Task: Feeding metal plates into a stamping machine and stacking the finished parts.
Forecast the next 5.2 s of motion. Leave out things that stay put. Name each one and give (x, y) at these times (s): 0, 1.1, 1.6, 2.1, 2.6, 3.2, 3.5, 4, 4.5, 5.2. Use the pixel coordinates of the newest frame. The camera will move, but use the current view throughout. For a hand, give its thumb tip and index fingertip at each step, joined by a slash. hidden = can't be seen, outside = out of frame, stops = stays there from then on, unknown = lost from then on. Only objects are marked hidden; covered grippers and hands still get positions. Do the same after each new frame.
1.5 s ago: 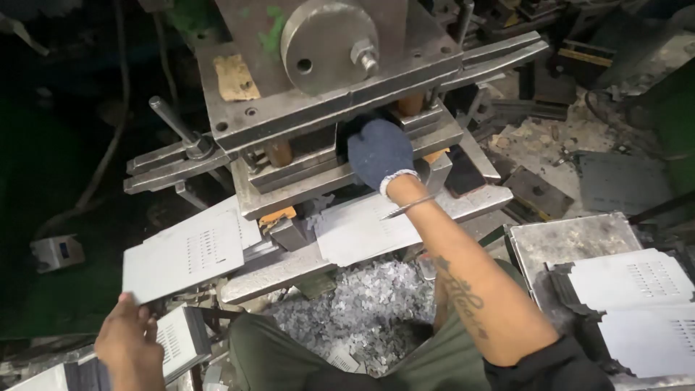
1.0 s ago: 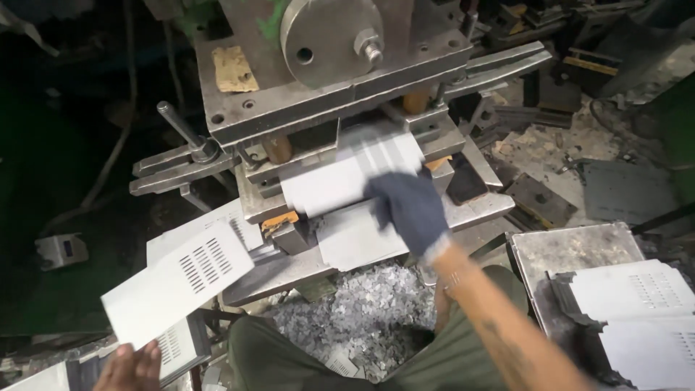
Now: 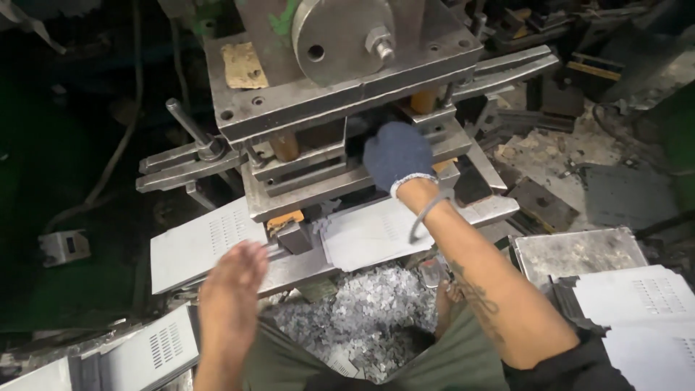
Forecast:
slotted metal plate: (206, 244) (199, 247) (216, 232) (295, 243) hidden hidden hidden hidden (386, 218) (379, 230)
slotted metal plate: hidden hidden hidden (205, 240) (205, 240) (205, 240) (206, 237) (203, 237) (247, 239) hidden
left hand: (233, 253)/(246, 244) (141, 301)/(149, 298) (162, 300)/(172, 290) (231, 301)/(243, 289) (294, 192)/(325, 192) (159, 272)/(131, 281) (157, 269)/(163, 282) (153, 273)/(151, 275) (173, 278)/(185, 281) (259, 248)/(273, 240)
right hand: (369, 140)/(377, 147) (373, 138)/(376, 141) (412, 241)/(397, 245) (413, 254)/(400, 246) (363, 137)/(369, 140) (367, 138)/(376, 145) (369, 137)/(377, 143) (386, 148)/(391, 149) (417, 241)/(402, 243) (362, 142)/(370, 147)

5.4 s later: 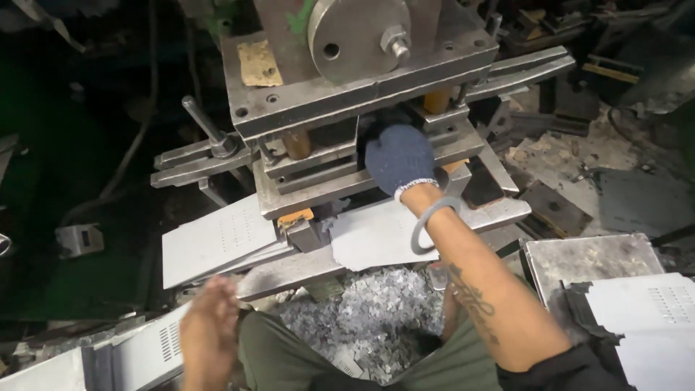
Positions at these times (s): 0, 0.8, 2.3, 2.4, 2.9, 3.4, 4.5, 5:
slotted metal plate: (219, 241) (192, 257) hidden hidden hidden hidden (385, 233) (385, 233)
slotted metal plate: hidden hidden (220, 238) (220, 238) (215, 243) (202, 244) hidden hidden
left hand: (217, 286)/(223, 281) (138, 307)/(147, 304) (271, 256)/(286, 250) (250, 272)/(263, 265) (166, 276)/(158, 284) (151, 278)/(157, 282) (299, 223)/(316, 218) (158, 296)/(154, 293)
right hand: (373, 143)/(384, 154) (390, 127)/(389, 136) (370, 144)/(379, 150) (380, 143)/(387, 150) (374, 143)/(381, 144) (386, 143)/(387, 147) (366, 138)/(372, 141) (375, 139)/(383, 147)

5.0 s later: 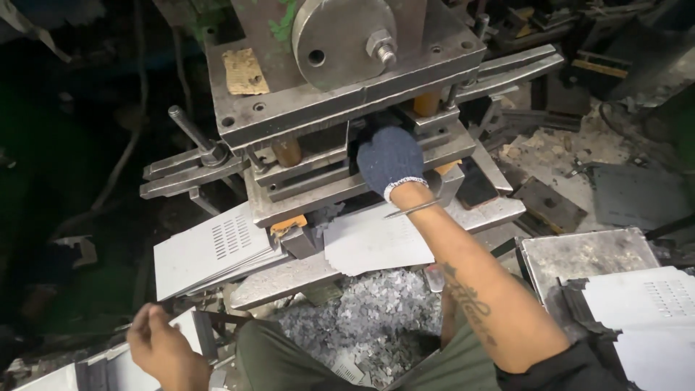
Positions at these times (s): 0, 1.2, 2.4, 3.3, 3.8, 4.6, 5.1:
slotted metal plate: hidden (388, 225) (373, 239) (373, 239) hidden hidden hidden
slotted metal plate: (211, 250) (215, 264) hidden (358, 172) (382, 234) (375, 234) (375, 234)
slotted metal plate: hidden hidden (208, 248) (194, 261) (191, 278) hidden hidden
left hand: (154, 310)/(150, 307) (156, 323)/(162, 318) (161, 269)/(169, 282) (138, 304)/(144, 307) (129, 329)/(141, 332) (290, 200)/(306, 194) (203, 313)/(218, 306)
right hand: (366, 146)/(375, 153) (414, 252)/(404, 256) (360, 145)/(370, 156) (376, 190)/(369, 188) (408, 255)/(399, 261) (363, 145)/(369, 151) (371, 142)/(378, 150)

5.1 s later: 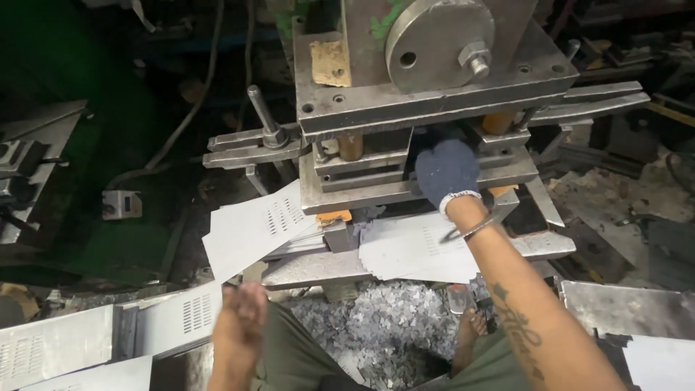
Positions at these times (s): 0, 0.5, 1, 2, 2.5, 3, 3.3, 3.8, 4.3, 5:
slotted metal plate: hidden hidden hidden (457, 242) (419, 248) (419, 248) (419, 248) (419, 248) hidden hidden
slotted metal plate: (261, 230) (260, 231) (257, 231) (364, 238) hidden hidden hidden (417, 164) (438, 241) (416, 242)
slotted metal plate: hidden hidden hidden (275, 227) (275, 227) (275, 227) (265, 222) (245, 236) (346, 218) hidden
left hand: (234, 288)/(247, 284) (211, 268)/(219, 268) (212, 279)/(220, 277) (290, 267)/(300, 263) (360, 213)/(376, 205) (196, 252)/(186, 249) (205, 246)/(210, 248) (194, 285)/(203, 283) (272, 257)/(286, 255) (284, 246)/(291, 237)
right hand: (428, 153)/(433, 161) (426, 154)/(433, 163) (432, 154)/(434, 161) (445, 281)/(434, 286) (428, 154)/(431, 157) (427, 154)/(434, 165) (427, 153)/(433, 164) (433, 176)/(424, 177) (444, 264)/(432, 265) (429, 146)/(435, 159)

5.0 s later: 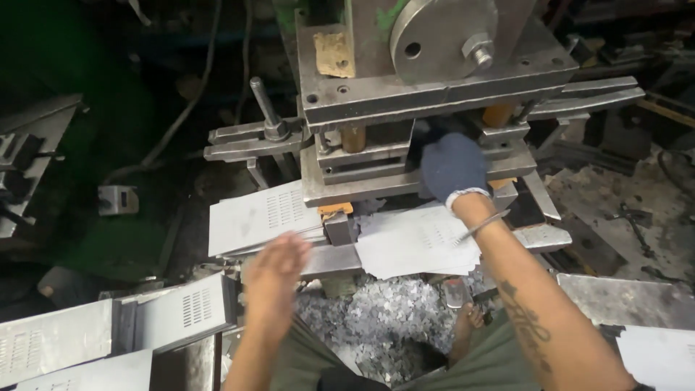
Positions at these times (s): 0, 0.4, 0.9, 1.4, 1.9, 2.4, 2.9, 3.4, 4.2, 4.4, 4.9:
slotted metal plate: hidden hidden hidden (420, 229) (413, 243) (413, 243) (413, 243) (413, 243) hidden hidden hidden
slotted metal plate: (264, 218) (262, 222) (257, 218) (238, 225) (302, 226) hidden hidden hidden (399, 233) (400, 247) (394, 253)
slotted metal plate: hidden hidden hidden hidden hidden (262, 222) (262, 222) (261, 219) (246, 225) (250, 226) (240, 234)
left hand: (282, 246)/(289, 237) (208, 249)/(204, 250) (209, 246)/(211, 249) (179, 259)/(187, 263) (223, 270)/(237, 266) (337, 209)/(352, 204) (203, 259)/(198, 256) (201, 244)/(208, 251) (186, 257)/(193, 263) (193, 253)/(199, 262) (181, 269)/(191, 275)
right hand: (427, 148)/(433, 160) (425, 151)/(432, 161) (437, 163)/(442, 164) (439, 270)/(432, 267) (427, 269)/(415, 274) (422, 156)/(428, 151) (429, 150)/(435, 158) (432, 152)/(437, 161) (445, 271)/(431, 267) (443, 275)/(428, 270) (444, 293)/(430, 292)

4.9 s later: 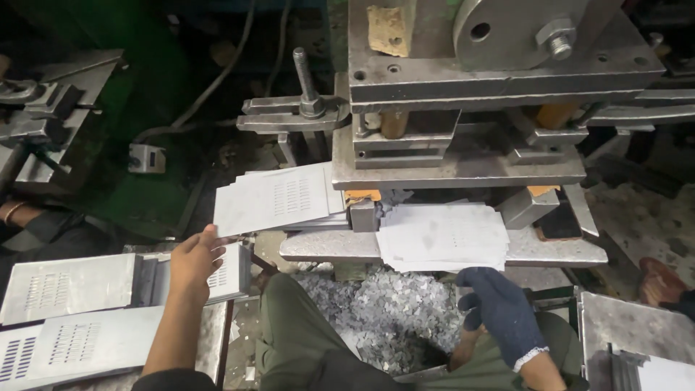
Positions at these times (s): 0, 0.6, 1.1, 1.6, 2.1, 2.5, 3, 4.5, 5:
slotted metal plate: (274, 200) (270, 207) (311, 180) (442, 203) hidden hidden hidden hidden hidden
slotted metal plate: hidden hidden (284, 201) (284, 201) (284, 201) (284, 201) (278, 199) (258, 211) (257, 211)
left hand: (213, 227)/(221, 234) (205, 242)/(217, 246) (270, 227)/(283, 223) (360, 221)/(379, 222) (368, 228)/(385, 226) (230, 257)/(246, 256) (233, 234)/(243, 238) (197, 251)/(206, 252) (199, 252)/(207, 253)
right hand: (475, 286)/(459, 283) (468, 280)/(453, 284) (457, 271)/(443, 259) (458, 269)/(444, 257) (471, 140)/(478, 150) (477, 138)/(484, 152) (479, 139)/(485, 153) (520, 166)/(523, 171) (494, 170)/(503, 159)

